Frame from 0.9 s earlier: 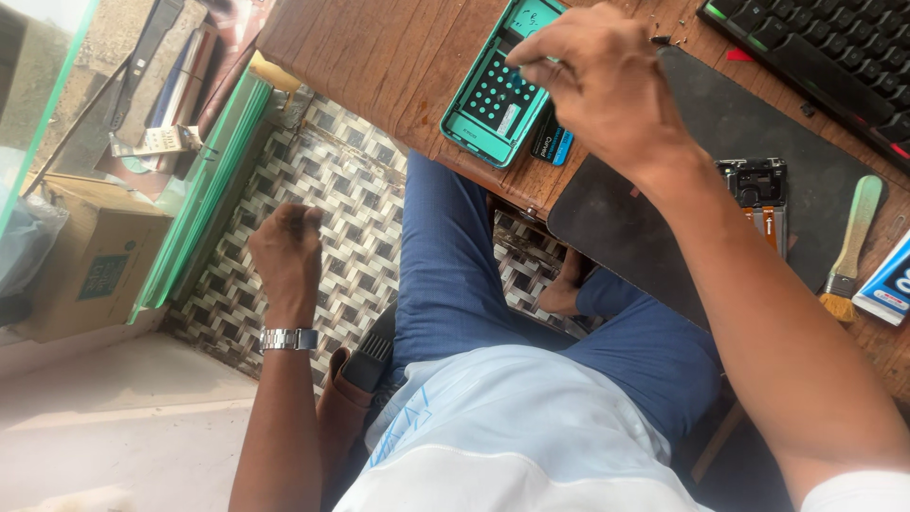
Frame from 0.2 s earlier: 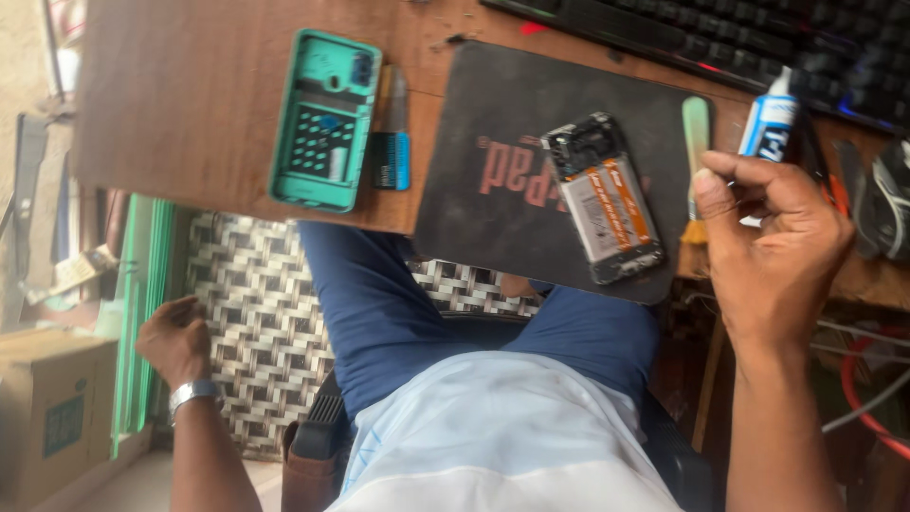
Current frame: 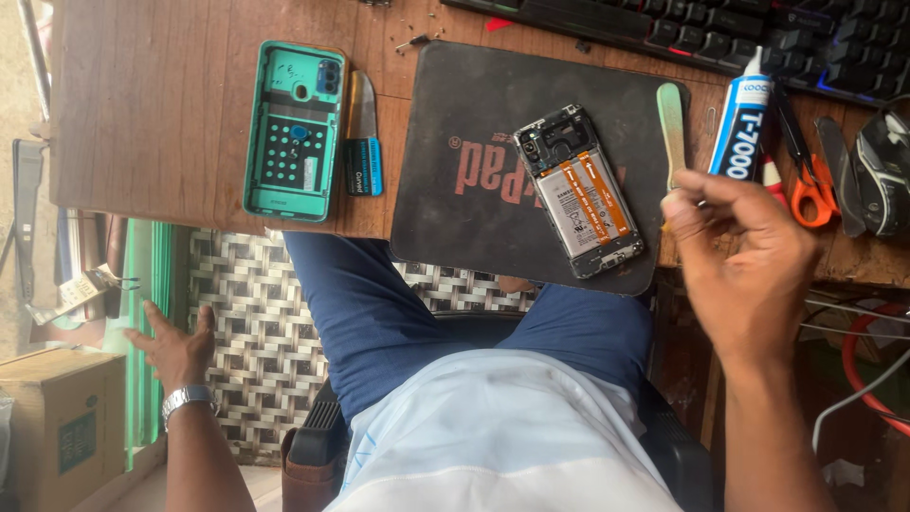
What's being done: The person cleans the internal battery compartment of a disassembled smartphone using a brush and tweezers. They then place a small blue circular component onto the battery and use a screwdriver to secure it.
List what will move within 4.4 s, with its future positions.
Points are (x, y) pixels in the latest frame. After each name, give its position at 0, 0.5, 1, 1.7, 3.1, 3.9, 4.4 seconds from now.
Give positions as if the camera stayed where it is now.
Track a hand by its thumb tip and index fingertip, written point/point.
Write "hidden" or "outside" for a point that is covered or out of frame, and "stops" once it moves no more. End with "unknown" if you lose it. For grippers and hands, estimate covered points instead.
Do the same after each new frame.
disassembled smartphone with exposed battery: (579, 192) (579, 192) (537, 176) stops
red and white screwdriver: (769, 172) (769, 172) (769, 172) (769, 172) (763, 258) (823, 246) (787, 253)
left hand: (202, 283)/(141, 272) (371, 313)/(378, 288) (558, 258)/(482, 159) (492, 216)/(474, 93) (515, 222)/(495, 118) (507, 219)/(493, 133) (499, 223)/(490, 137)
right hand: (668, 200)/(683, 175) (554, 286)/(618, 199) (586, 254)/(618, 195) (782, 240)/(795, 244) (754, 260)/(781, 249) (817, 242)/(865, 214) (771, 234)/(850, 211)

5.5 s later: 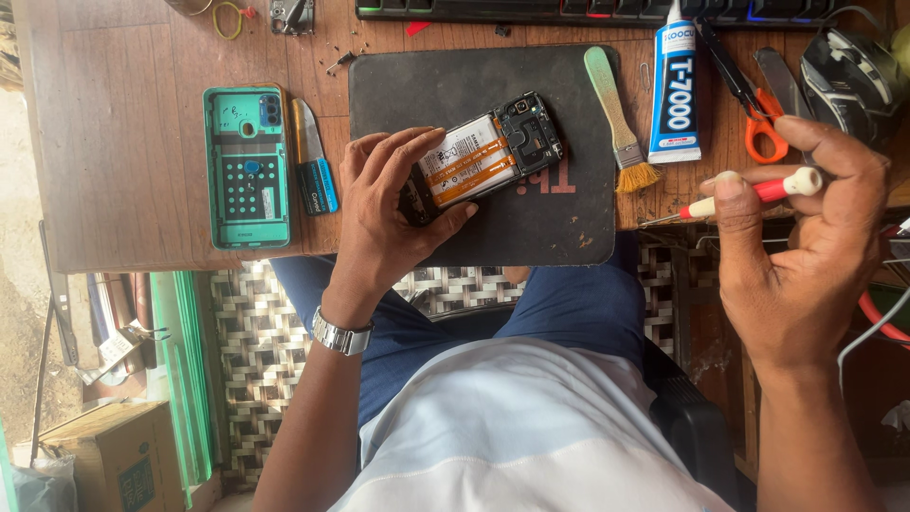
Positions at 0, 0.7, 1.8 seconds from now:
red and white screwdriver: (739, 198) (698, 175) (642, 137)
left hand: (471, 216)/(442, 138) (476, 211)/(444, 130) (490, 209)/(440, 117)
right hand: (723, 179)/(790, 144) (682, 162)/(736, 141) (613, 139)/(652, 125)

